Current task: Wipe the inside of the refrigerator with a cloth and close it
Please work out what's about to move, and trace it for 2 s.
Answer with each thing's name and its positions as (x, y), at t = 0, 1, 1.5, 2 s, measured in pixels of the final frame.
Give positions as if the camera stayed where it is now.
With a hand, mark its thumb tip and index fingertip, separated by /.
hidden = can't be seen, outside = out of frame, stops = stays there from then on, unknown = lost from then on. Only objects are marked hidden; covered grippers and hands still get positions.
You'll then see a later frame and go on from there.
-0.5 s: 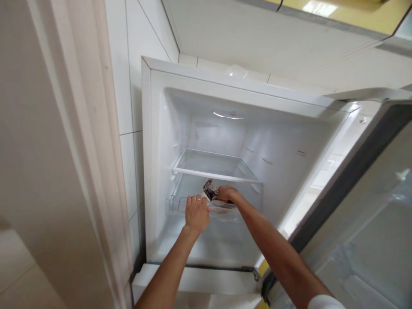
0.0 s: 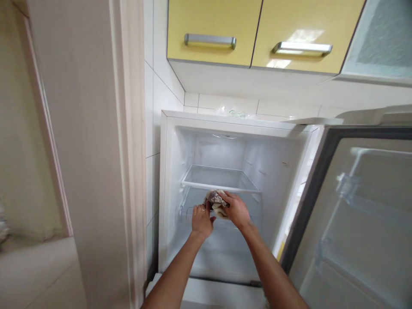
patterned gray and cream cloth: (217, 203) (244, 246) (235, 240) (209, 223)
left hand: (212, 217)/(208, 203) (208, 239)/(209, 232) (259, 284)/(224, 220) (219, 234)/(201, 203)
right hand: (227, 207)/(217, 192) (263, 241)/(263, 233) (241, 249)/(241, 224) (232, 245)/(220, 211)

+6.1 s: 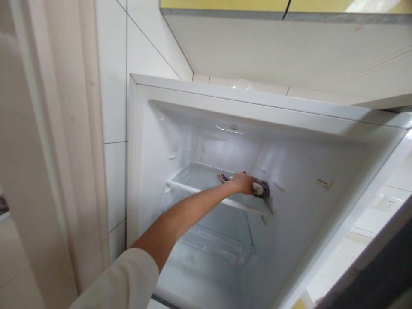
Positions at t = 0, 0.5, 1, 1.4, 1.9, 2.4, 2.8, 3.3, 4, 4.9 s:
patterned gray and cream cloth: (255, 186) (208, 189) (123, 196) (125, 215) (97, 248) (124, 300) (113, 306) (58, 307) outside (169, 269)
left hand: (252, 193)/(254, 186) (198, 200)/(208, 183) (122, 203)/(119, 191) (127, 229)/(117, 216) outside/(136, 259) unknown

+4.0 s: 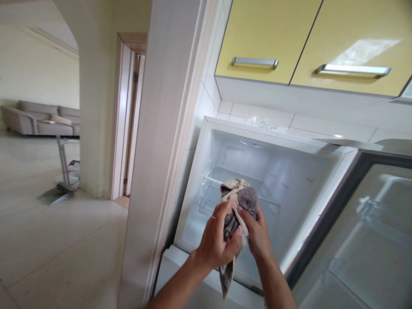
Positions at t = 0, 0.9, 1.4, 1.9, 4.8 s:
patterned gray and cream cloth: (236, 215) (242, 197) (254, 178) hidden (219, 159)
left hand: (237, 235)/(230, 206) (234, 209)/(239, 209) (208, 184)/(206, 173) (200, 170)/(193, 163) (200, 172)/(191, 173)
right hand: (240, 207)/(242, 199) (234, 209)/(237, 192) (248, 177)/(252, 171) unknown

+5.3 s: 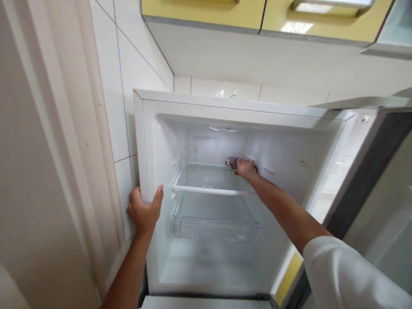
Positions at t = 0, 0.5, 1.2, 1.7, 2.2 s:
patterned gray and cream cloth: (220, 157) (259, 159) (251, 153) (246, 143) (267, 148)

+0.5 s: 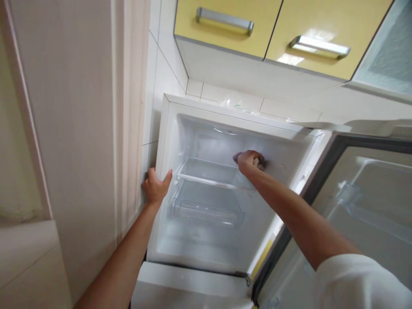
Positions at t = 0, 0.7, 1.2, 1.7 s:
patterned gray and cream cloth: (252, 160) (246, 154) (243, 146) (258, 150)
right hand: (240, 159)/(242, 156) (241, 153)/(239, 154) (238, 140)/(241, 142) (263, 146)/(266, 147)

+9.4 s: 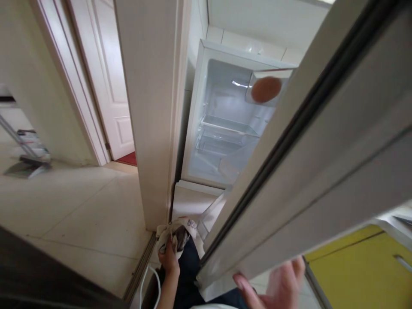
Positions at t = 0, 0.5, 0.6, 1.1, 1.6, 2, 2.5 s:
patterned gray and cream cloth: (173, 242) (165, 243) (167, 242) (172, 238) (172, 239) (172, 240) (205, 218)
white refrigerator door: hidden (254, 106) (248, 106) (252, 114) (254, 118) (259, 119) (259, 119)

